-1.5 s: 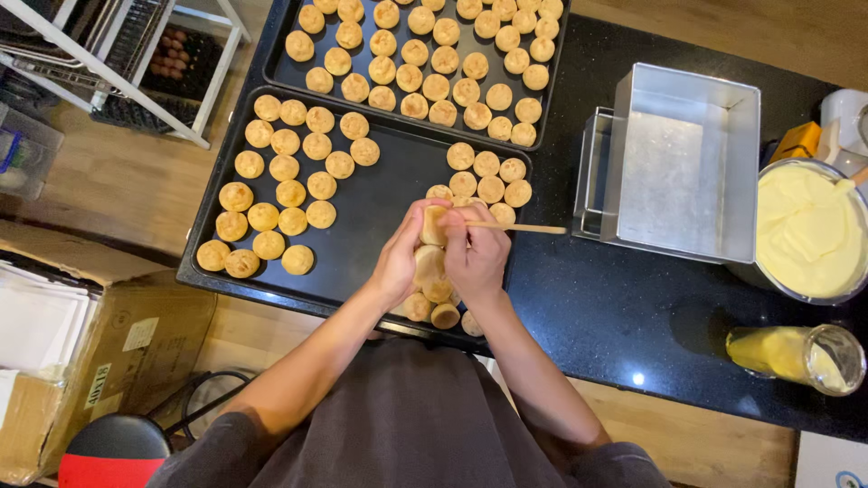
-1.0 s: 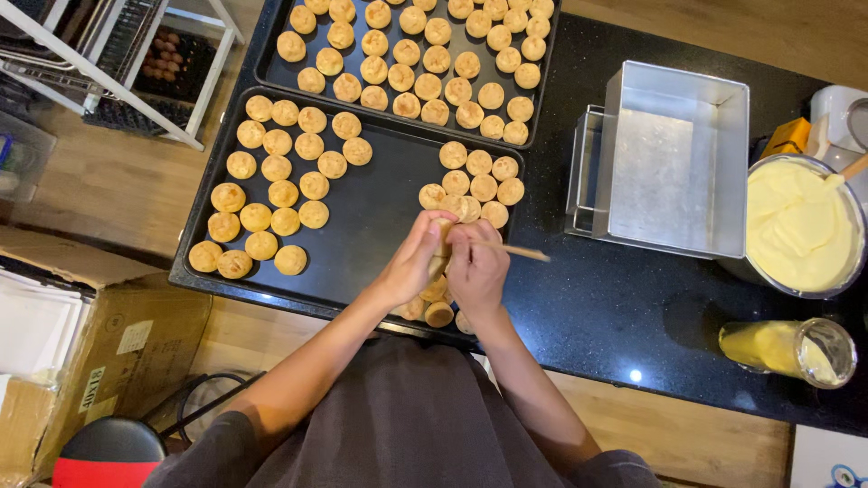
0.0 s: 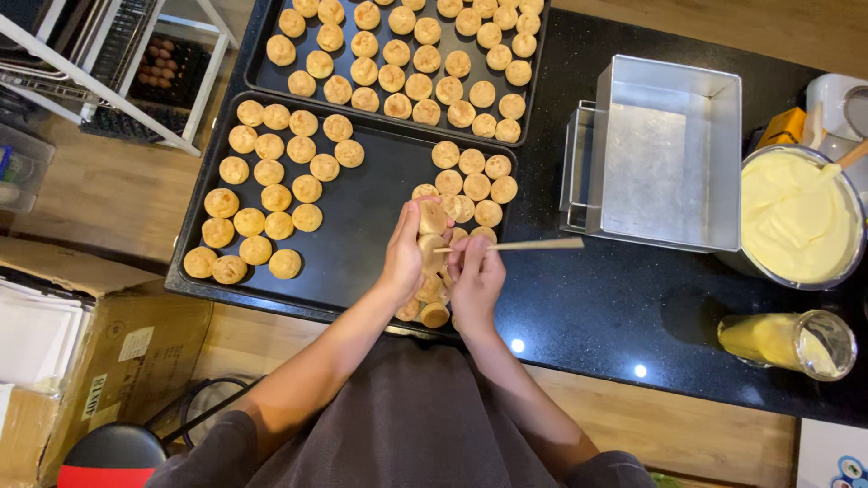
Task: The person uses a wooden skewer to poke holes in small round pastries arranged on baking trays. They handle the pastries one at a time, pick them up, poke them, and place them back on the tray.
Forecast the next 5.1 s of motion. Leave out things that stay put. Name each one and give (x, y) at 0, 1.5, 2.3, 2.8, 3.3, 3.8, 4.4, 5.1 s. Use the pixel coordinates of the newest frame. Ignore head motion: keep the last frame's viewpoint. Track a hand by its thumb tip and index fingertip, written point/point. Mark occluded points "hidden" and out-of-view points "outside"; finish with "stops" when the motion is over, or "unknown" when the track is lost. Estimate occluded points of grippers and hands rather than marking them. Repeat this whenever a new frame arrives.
wooden skewer: (510, 245) (569, 265) (520, 222) (509, 236) (530, 224) (503, 249) (531, 261) (567, 253)
round golden pastry: (306, 217) (306, 217) (354, 204) (439, 221) (450, 221) (452, 223) (458, 209) hidden
round golden pastry: (285, 263) (285, 263) (361, 265) (429, 267) (443, 263) (446, 258) (449, 253) hidden
left hand: (409, 204)/(436, 203) (373, 219)/(345, 190) (368, 203)/(357, 191) (418, 199)/(456, 196) (439, 206)/(459, 201) (446, 208)/(469, 206) (432, 189)/(472, 188) (466, 178)/(463, 168)
right hand: (478, 238)/(459, 253) (535, 254)/(518, 268) (484, 221)/(470, 237) (451, 213)/(448, 218) (484, 210)/(471, 221) (467, 222)/(463, 227) (472, 239)/(464, 250) (523, 238)/(506, 248)

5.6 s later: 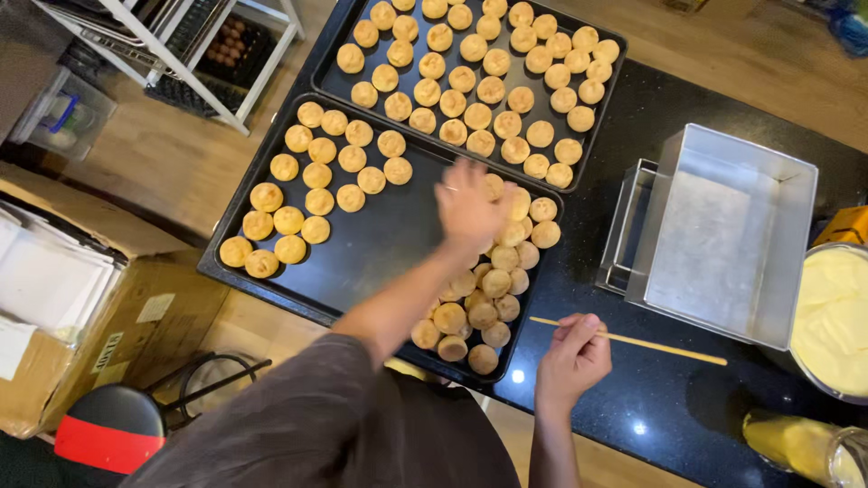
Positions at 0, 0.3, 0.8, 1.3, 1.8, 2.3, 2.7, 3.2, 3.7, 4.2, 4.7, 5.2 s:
wooden skewer: (628, 340) (597, 310) (602, 268) (542, 263) (604, 294) (544, 262) (512, 279) (497, 274) (496, 288) (496, 295) (522, 295) (536, 290)
round golden pastry: (397, 171) (403, 174) (474, 215) (463, 223) (451, 232) (466, 248) (424, 246) (412, 215) (403, 191) stops
round golden pastry: (370, 180) (400, 203) (461, 250) (453, 260) (445, 272) (454, 289) (422, 250) (393, 214) (372, 188) stops
round golden pastry: (350, 198) (350, 198) (350, 198) (350, 198) (350, 198) (350, 198) (350, 198) (350, 198) (350, 198) (350, 198) (395, 220) (475, 259)
round golden pastry: (315, 229) (315, 229) (315, 229) (315, 229) (315, 229) (315, 229) (315, 229) (315, 229) (325, 222) (335, 215) (387, 248) (460, 293)
round golden pastry: (319, 202) (319, 202) (319, 202) (319, 202) (319, 202) (319, 202) (319, 202) (319, 202) (343, 193) stops
left hand: (508, 192)/(477, 168) (416, 191)/(397, 156) (453, 193)/(486, 203) (474, 231)/(493, 226) (430, 215)/(466, 219) (444, 224)/(477, 226) (408, 231)/(429, 228) (320, 222)/(287, 222) (328, 203)/(314, 199) (348, 231)/(323, 202) (413, 228)/(403, 202) (457, 242)/(491, 241)
right hand: (592, 317)/(564, 327) (553, 296)/(532, 307) (541, 243)/(525, 252) (511, 241)/(503, 252) (526, 258)/(505, 274) (493, 264)/(474, 284) (472, 268)/(457, 284) (449, 280)/(439, 296) (462, 288)/(452, 304) (460, 295)/(448, 310) (478, 297)/(467, 312) (492, 265)/(482, 271)

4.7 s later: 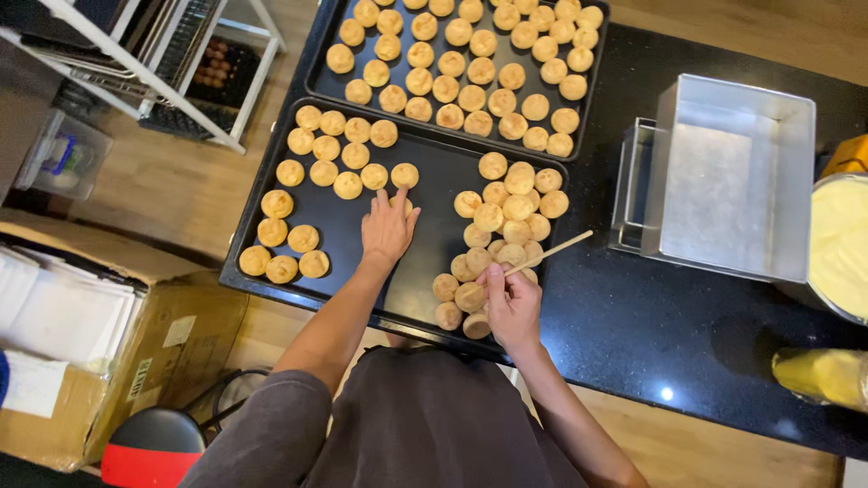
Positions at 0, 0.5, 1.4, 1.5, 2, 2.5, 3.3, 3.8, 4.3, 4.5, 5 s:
wooden skewer: (534, 260) (550, 248) (575, 222) (590, 224) (566, 301) (548, 268) (552, 250) (573, 238) (565, 230) (570, 249) (599, 198)
round golden pastry: (404, 176) (404, 176) (404, 176) (404, 176) (404, 176) (404, 176) (404, 176) (423, 172) (496, 205) (507, 195) (514, 221)
round golden pastry: (374, 176) (374, 176) (374, 176) (374, 176) (374, 176) (374, 176) (374, 176) (419, 204) (485, 245) (491, 249) (505, 257)
round golden pastry: (399, 205) (497, 229) (519, 242) (521, 243) (516, 227) (475, 234) hidden hidden hidden hidden hidden
round golden pastry: (394, 231) (478, 265) (487, 262) (487, 262) (492, 260) (467, 262) hidden hidden hidden hidden hidden
left hand: (418, 210)/(405, 186) (466, 212)/(499, 209) (506, 234)/(515, 225) (495, 222)/(517, 220) (478, 209)/(513, 211) (453, 220)/(470, 220) (420, 213)/(388, 185) (435, 171)/(427, 157) (482, 178)/(517, 182) (507, 191)/(520, 189) (509, 200)/(527, 202)
right hand: (492, 267)/(482, 284) (505, 228)/(495, 236) (537, 222)/(527, 236) (541, 221)/(524, 239) (514, 265)/(507, 270) (511, 254)/(498, 264) (518, 244)/(504, 261) (529, 231)/(514, 249) (517, 200)/(511, 204) (531, 209)/(525, 213) (552, 200)/(536, 213)

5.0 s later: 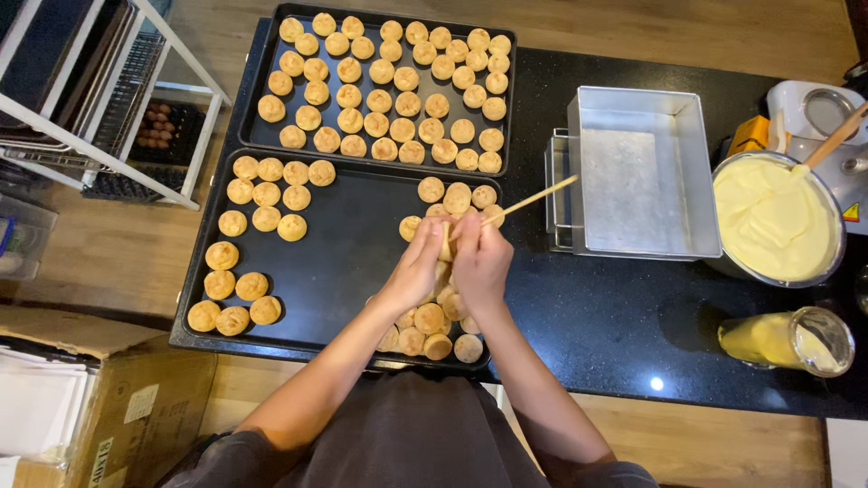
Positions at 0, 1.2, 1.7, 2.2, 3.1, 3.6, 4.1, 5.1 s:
wooden skewer: (513, 209) (503, 275) (481, 252) (477, 251) (479, 266) (519, 267) (529, 229) (520, 281)
round golden pastry: (446, 240) (427, 262) hidden hidden hidden hidden hidden hidden
round golden pastry: (292, 228) (292, 228) (292, 228) (320, 203) (427, 224) (452, 244) (455, 249) (440, 237)
round golden pastry: (266, 218) (266, 218) (266, 218) (311, 231) (425, 264) (445, 277) (445, 284) (441, 276)
left hand: (434, 221)/(455, 220) (417, 253)/(429, 249) (392, 248)/(368, 236) (327, 214)/(311, 187) (414, 211)/(437, 206) (448, 224)/(463, 226) (446, 232)/(470, 233) (430, 228)/(450, 220)
right hand: (470, 216)/(459, 230) (467, 274)/(456, 289) (447, 251)/(437, 263) (445, 251)/(435, 265) (435, 231)/(434, 231) (471, 244)/(466, 248) (489, 228)/(475, 245) (472, 266)/(461, 277)

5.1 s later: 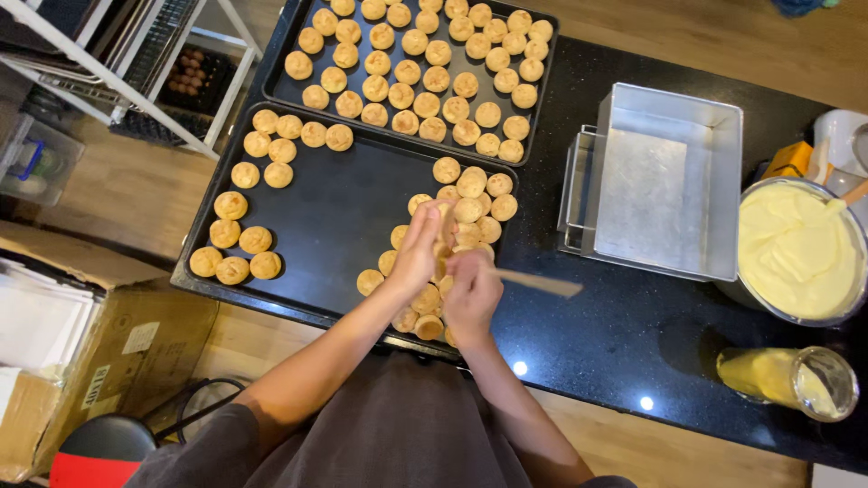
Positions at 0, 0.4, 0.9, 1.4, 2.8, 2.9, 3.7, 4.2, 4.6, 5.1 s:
wooden skewer: (515, 277) (503, 251) (504, 237) (488, 234) (370, 204) (374, 202) (403, 189) (393, 205) (413, 208) (417, 202)
round golden pastry: (442, 221) (416, 205) hidden hidden hidden hidden hidden hidden hidden hidden
round golden pastry: (339, 137) (339, 137) (339, 137) hidden (342, 191) hidden hidden hidden hidden hidden
left hand: (433, 210)/(455, 205) (409, 209)/(414, 201) (380, 205)/(360, 184) (330, 179)/(322, 163) (315, 162)/(345, 175) (322, 174)/(346, 184) (269, 207)/(239, 188) (278, 209)/(257, 192) (255, 176)/(251, 172) (289, 191)/(277, 177)
right hand: (469, 254)/(457, 264) (474, 242)/(456, 254) (468, 230)/(452, 245) (456, 227)/(443, 241) (337, 185)/(337, 188) (346, 180)/(346, 189) (370, 192)/(363, 209) (362, 207)/(357, 224) (381, 210)/(374, 228) (386, 207)/(377, 225)

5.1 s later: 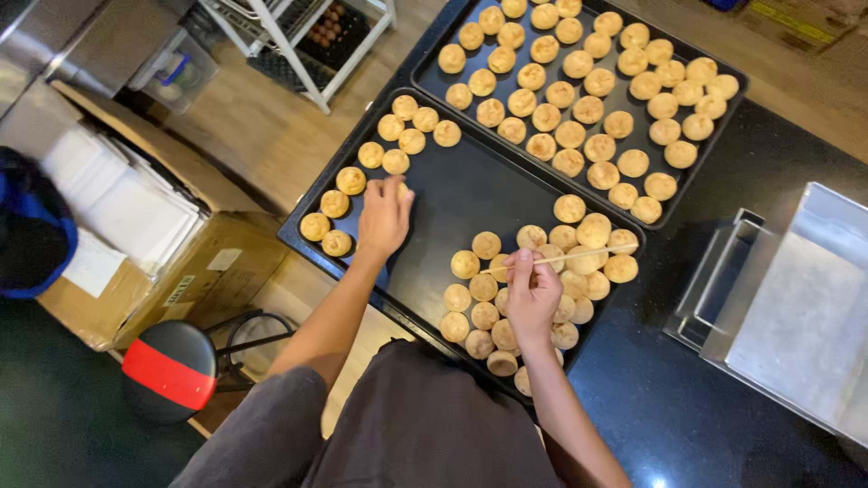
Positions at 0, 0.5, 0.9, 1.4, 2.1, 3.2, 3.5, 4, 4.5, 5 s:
wooden skewer: (559, 258) (561, 259) (582, 262) (615, 263) (680, 255) (637, 340) (671, 328) (699, 344) (663, 357) (676, 331)
round golden pastry: (396, 161) (396, 161) (406, 165) (426, 138) (575, 250) (558, 251) (514, 210) hidden hidden hidden
round golden pastry: (370, 155) (370, 155) hidden hidden hidden (541, 282) (562, 290) (587, 298) (580, 287) (593, 300)
left hand: (410, 195)/(401, 178) (379, 182)/(348, 160) (425, 174)/(398, 143) (433, 150)/(431, 140) (567, 238)/(579, 245) (531, 225)/(568, 237) (504, 192)/(508, 203) (555, 233)/(569, 240) (594, 263)/(600, 287) (619, 279)/(605, 300)
right hand: (522, 253)/(505, 267) (522, 255)/(507, 270) (543, 254)/(525, 267) (569, 249)/(548, 261) (619, 245)/(597, 261) (588, 300)/(573, 304) (647, 309)/(613, 313) (675, 321)/(639, 319) (617, 308)/(605, 308) (630, 302)/(612, 311)

